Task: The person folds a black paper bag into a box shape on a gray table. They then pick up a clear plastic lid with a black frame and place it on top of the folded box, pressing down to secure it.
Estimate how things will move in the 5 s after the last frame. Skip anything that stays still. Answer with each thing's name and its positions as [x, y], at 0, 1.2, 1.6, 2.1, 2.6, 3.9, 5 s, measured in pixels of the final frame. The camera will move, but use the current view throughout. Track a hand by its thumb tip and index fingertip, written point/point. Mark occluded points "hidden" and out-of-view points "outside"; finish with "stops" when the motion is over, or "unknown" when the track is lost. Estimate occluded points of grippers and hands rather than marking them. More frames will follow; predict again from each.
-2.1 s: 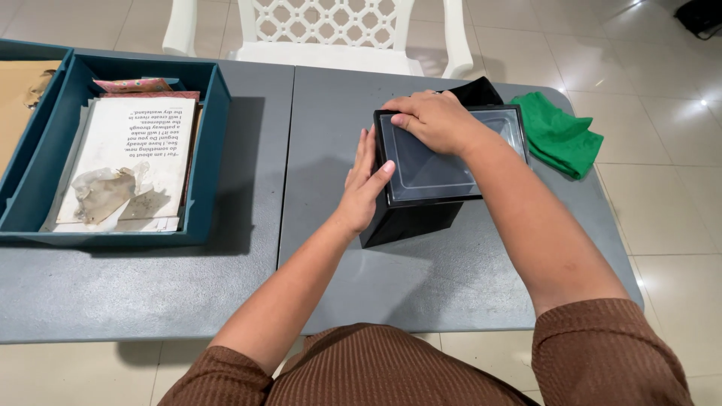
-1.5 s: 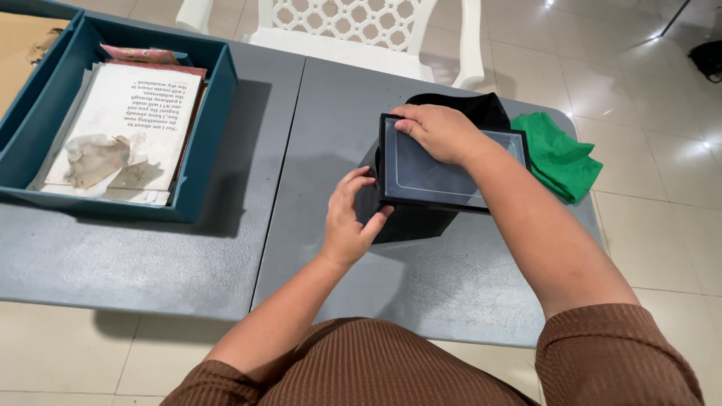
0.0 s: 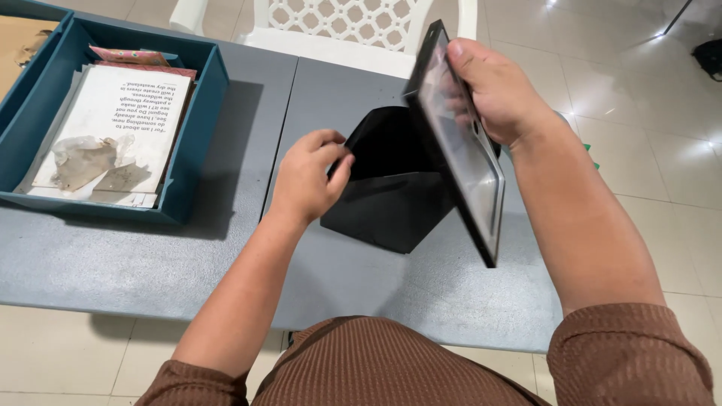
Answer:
clear lid with black frame: [457, 144] [420, 162] [427, 160] [426, 156] [425, 157] [422, 161] [421, 154]
left hand: [348, 162]/[346, 158] [329, 141]/[346, 121] [335, 145]/[353, 123] [330, 152]/[348, 124] [337, 162]/[343, 127] [369, 107]/[370, 83] [375, 105]/[377, 93]
right hand: [456, 44]/[440, 66] [382, 102]/[374, 84] [383, 102]/[373, 85] [382, 97]/[378, 84] [381, 98]/[377, 86] [379, 111]/[383, 106] [438, 177]/[468, 151]

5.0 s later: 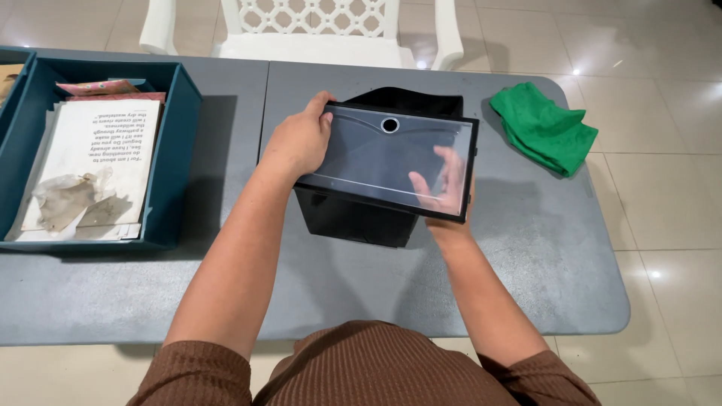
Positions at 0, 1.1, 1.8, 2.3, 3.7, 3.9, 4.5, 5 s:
left hand: [327, 115]/[330, 101] [320, 110]/[323, 97] [325, 108]/[326, 91] [323, 106]/[322, 88] [325, 116]/[325, 97] stops
right hand: [408, 178]/[437, 147] [429, 215]/[421, 209] [431, 207]/[451, 203] [431, 216]/[453, 211] [437, 218]/[467, 212] [438, 218]/[465, 210] [437, 211]/[467, 207] [436, 218]/[467, 209]

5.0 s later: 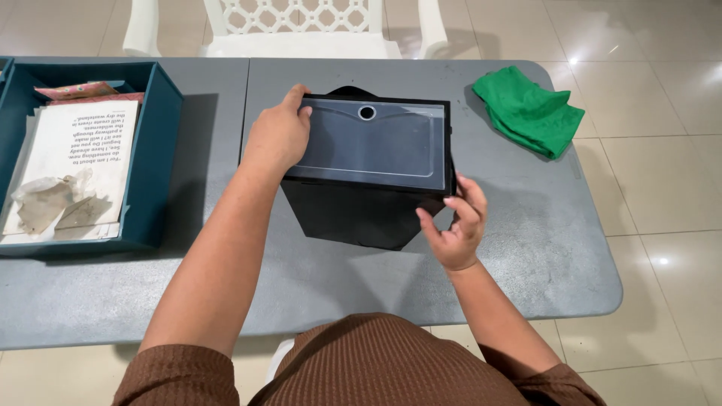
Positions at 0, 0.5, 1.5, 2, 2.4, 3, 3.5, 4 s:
right hand: [421, 206]/[449, 194] [418, 214]/[447, 205] [411, 198]/[417, 188] [420, 202]/[419, 197] stops

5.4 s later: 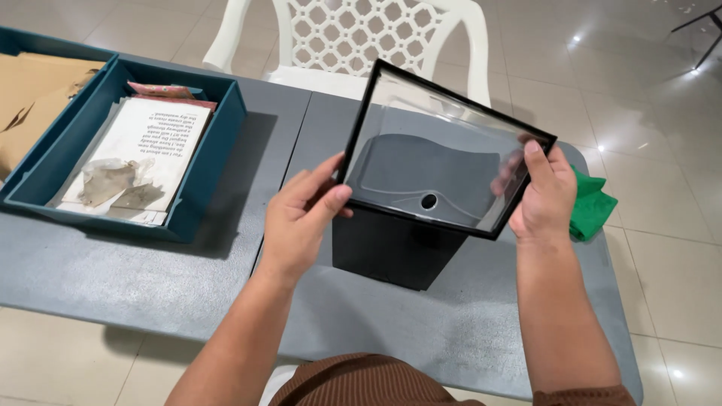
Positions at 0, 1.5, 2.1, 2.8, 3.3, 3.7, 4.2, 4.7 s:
black folded box body: [400, 231] [392, 205] [383, 203] [378, 229] [388, 236] [394, 244] [391, 248] [357, 267]
clear lid with black frame: [442, 152] [486, 154] [424, 149] [414, 195] [417, 197] [420, 204] [417, 199] [449, 142]
left hand: [346, 189]/[343, 155] [360, 177]/[360, 138] [346, 193]/[344, 160] [341, 192]/[345, 178] [340, 197]/[344, 193] [331, 206]/[341, 198] [335, 203]/[343, 199] [348, 152]/[338, 158]
right hand: [533, 142]/[525, 140] [544, 162]/[551, 143] [480, 187]/[481, 186] [439, 255]/[432, 249] [451, 253]/[441, 252] [449, 259]/[444, 254] [456, 243]/[451, 240] [513, 152]/[514, 139]

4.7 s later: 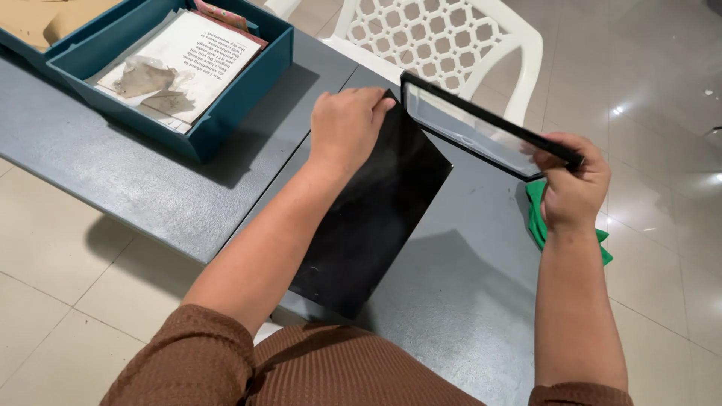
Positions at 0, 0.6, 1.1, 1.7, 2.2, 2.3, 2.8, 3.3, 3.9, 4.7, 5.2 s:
black folded box body: [367, 209] [273, 193] [326, 214] [370, 218] [371, 223] [369, 222] [360, 213] [351, 210] [337, 210] stops
clear lid with black frame: [483, 130] [475, 152] [475, 149] [422, 189] [413, 185] [412, 187] [407, 187] [392, 175] [392, 166] [388, 169] [392, 174]
left hand: [392, 101]/[380, 105] [380, 106]/[371, 113] [380, 105]/[378, 92] [327, 156]/[315, 126] [320, 183]/[315, 150] [322, 182]/[321, 151] [323, 172]/[320, 158] [316, 174]/[335, 146] [316, 170]/[318, 137] [319, 167]/[307, 167] [323, 173]/[309, 172]
right hand: [539, 156]/[545, 142] [535, 155]/[552, 143] [526, 179]/[542, 175] [447, 240]/[441, 246] [444, 245]/[444, 243] [446, 244]/[446, 242] [440, 247]/[439, 248] [422, 277]/[410, 211] [341, 204]/[347, 126] [338, 201]/[346, 130] [339, 213]/[351, 136]

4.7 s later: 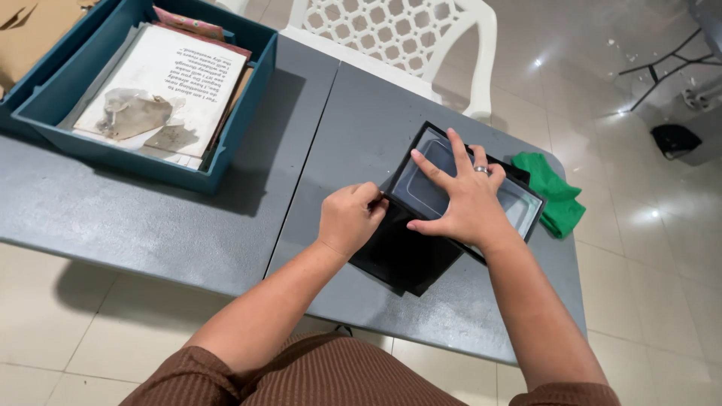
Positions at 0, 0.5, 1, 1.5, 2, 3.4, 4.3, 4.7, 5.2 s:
black folded box body: [412, 242] [413, 245] [411, 245] [409, 246] [413, 246] [412, 240] [405, 226] [411, 232] [400, 235]
clear lid with black frame: [464, 195] [463, 198] [465, 200] [467, 195] [474, 202] stops
left hand: [383, 198]/[373, 202] [388, 204]/[377, 206] [385, 201]/[375, 200] [388, 208]/[376, 200] [398, 213]/[385, 204] [396, 208]/[389, 204] [417, 151]/[442, 138] [419, 157]/[436, 150] [414, 159]/[427, 159]
right hand: [411, 231]/[412, 160] [413, 242]/[410, 163] [417, 234]/[415, 165] [412, 237]/[411, 166] [424, 235]/[422, 166] [423, 239]/[428, 172] [429, 238]/[428, 171] [432, 243]/[429, 177] [436, 252]/[427, 187]

